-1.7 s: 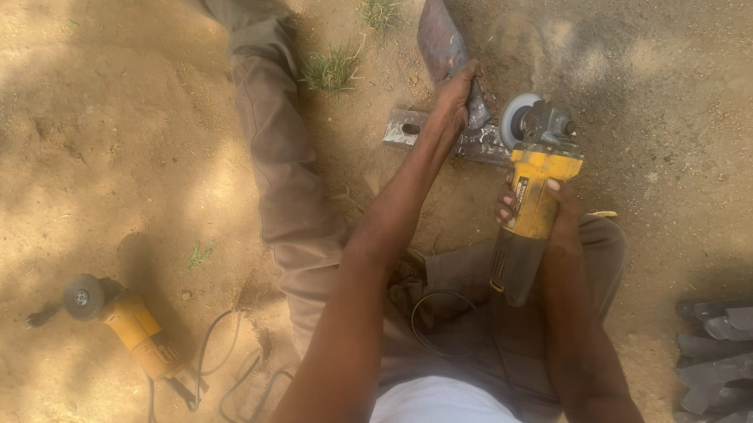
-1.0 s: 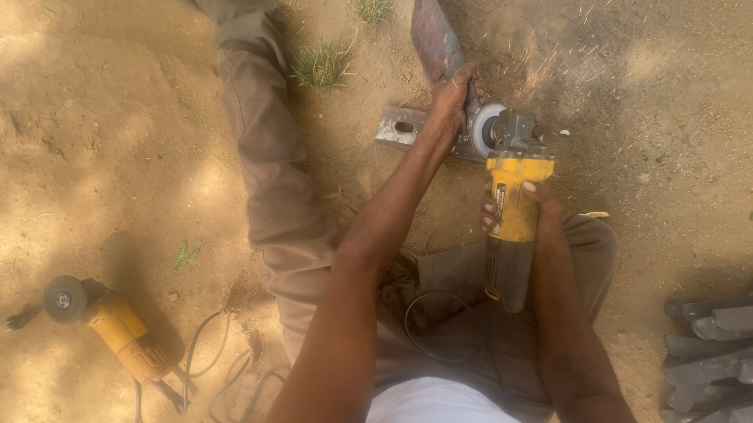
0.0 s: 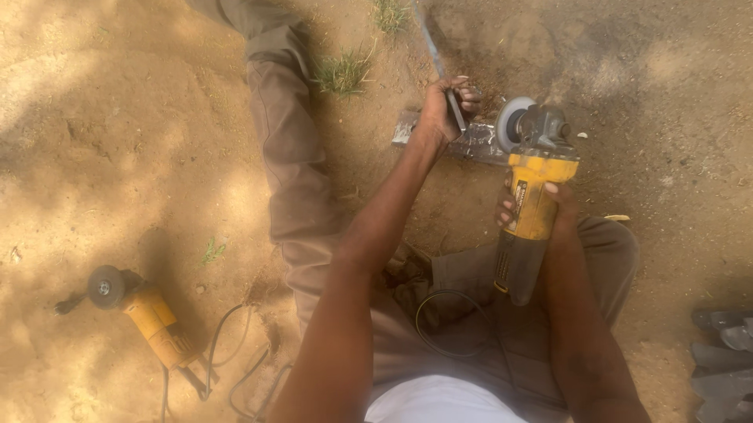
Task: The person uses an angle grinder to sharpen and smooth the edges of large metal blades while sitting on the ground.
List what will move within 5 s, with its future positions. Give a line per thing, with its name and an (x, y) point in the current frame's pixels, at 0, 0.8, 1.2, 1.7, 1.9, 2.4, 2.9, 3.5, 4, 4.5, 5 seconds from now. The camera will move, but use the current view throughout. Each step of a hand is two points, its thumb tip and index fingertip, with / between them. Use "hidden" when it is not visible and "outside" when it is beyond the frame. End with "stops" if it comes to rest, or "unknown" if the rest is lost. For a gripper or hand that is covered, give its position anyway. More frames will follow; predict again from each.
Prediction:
yellow and black angle grinder: (534, 197) (508, 203) (549, 194) (504, 202) (496, 203) (507, 203) (515, 193) (481, 227) (459, 213) (487, 212) (520, 201)
broad steel cleaver blade: (437, 63) (429, 72) (424, 77) (420, 72) (424, 70) (421, 65) (410, 57) (703, 5) (665, 87) stops
long steel cleaver blade: hidden hidden hidden hidden hidden hidden hidden hidden outside outside (510, 37)
left hand: (459, 79)/(461, 83) (435, 77)/(457, 86) (426, 98)/(431, 95) (424, 85)/(447, 93) (429, 84)/(448, 90) (425, 79)/(447, 92) (427, 71)/(418, 78) (694, 26)/(647, 56) outside outside (503, 96)/(494, 95)
right hand: (551, 187)/(509, 179) (512, 193)/(489, 181) (576, 184)/(529, 182) (521, 194)/(481, 193) (509, 195)/(471, 193) (521, 194)/(483, 194) (526, 176)/(491, 177) (481, 186)/(464, 185) (553, 196)/(532, 189) (546, 212)/(522, 207) (534, 172)/(516, 169)

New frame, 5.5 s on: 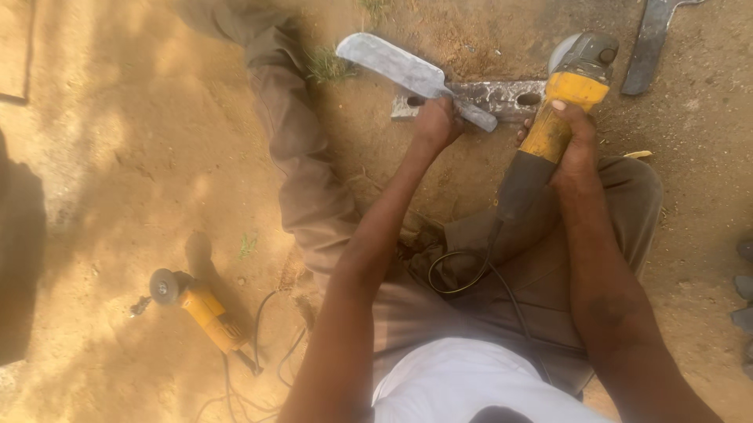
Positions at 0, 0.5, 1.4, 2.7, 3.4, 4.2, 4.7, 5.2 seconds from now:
yellow and black angle grinder: (552, 126) (565, 122) (536, 133) (530, 138) (528, 135) (533, 130) (536, 130) (510, 147)
long steel cleaver blade: (412, 75) (422, 51) (427, 53) (422, 55) (424, 52) (424, 51) (413, 59) (376, 67)
left hand: (453, 111)/(451, 103) (483, 87)/(483, 82) (489, 82)/(494, 78) (483, 85)/(499, 78) (483, 84)/(492, 80) (486, 83)/(492, 78) (473, 75)/(484, 66) (421, 71)/(417, 61)
right hand: (563, 104)/(546, 100) (583, 96)/(561, 92) (549, 104)/(525, 112) (542, 108)/(519, 119) (540, 108)/(518, 115) (545, 103)/(521, 111) (554, 102)/(532, 101) (499, 168)/(486, 128)

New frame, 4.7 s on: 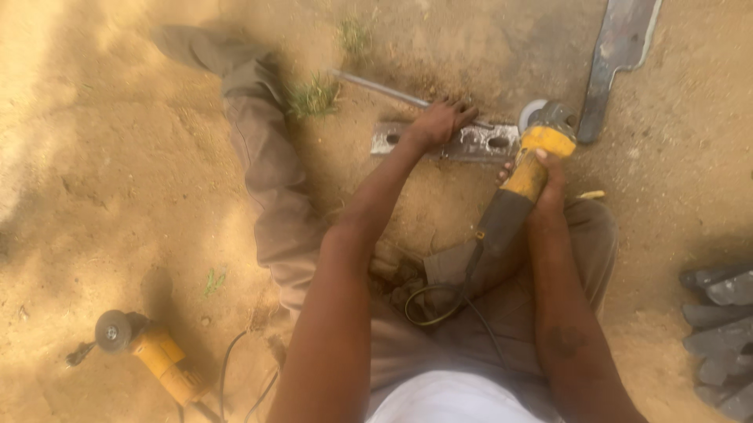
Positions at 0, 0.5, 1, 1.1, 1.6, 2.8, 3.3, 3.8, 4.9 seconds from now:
yellow and black angle grinder: (527, 176) (512, 208) (474, 210) (480, 201) (488, 203) (490, 178) (533, 205) (537, 229) (491, 262)
long steel cleaver blade: (406, 99) (378, 112) (364, 110) (362, 109) (324, 110) (393, 181) (385, 176) (393, 178) (404, 181)
left hand: (463, 115)/(474, 108) (418, 118)/(416, 109) (401, 116)/(395, 106) (400, 119)/(393, 107) (334, 107)/(329, 101) (391, 135)/(426, 148) (403, 135)/(409, 121) (412, 151)/(415, 146) (397, 139)/(430, 153)
right hand: (545, 153)/(523, 148) (503, 229)/(488, 185) (475, 204)/(446, 187) (485, 196)/(450, 185) (503, 194)/(462, 184) (495, 169)/(461, 146) (562, 189)/(501, 159) (562, 231)/(501, 179) (509, 250)/(460, 228)

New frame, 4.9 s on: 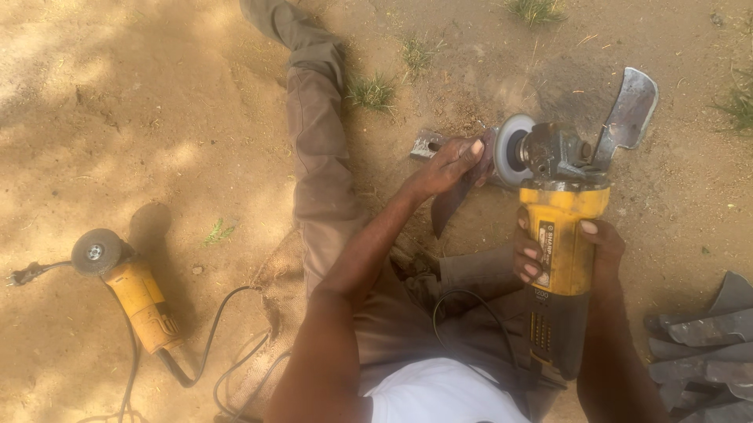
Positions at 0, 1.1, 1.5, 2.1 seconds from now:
yellow and black angle grinder: (560, 241) (563, 224) (565, 226) (531, 218)
right hand: (589, 223)/(526, 218) (572, 209)/(532, 186) (570, 215)/(535, 188) (547, 200)/(523, 196)

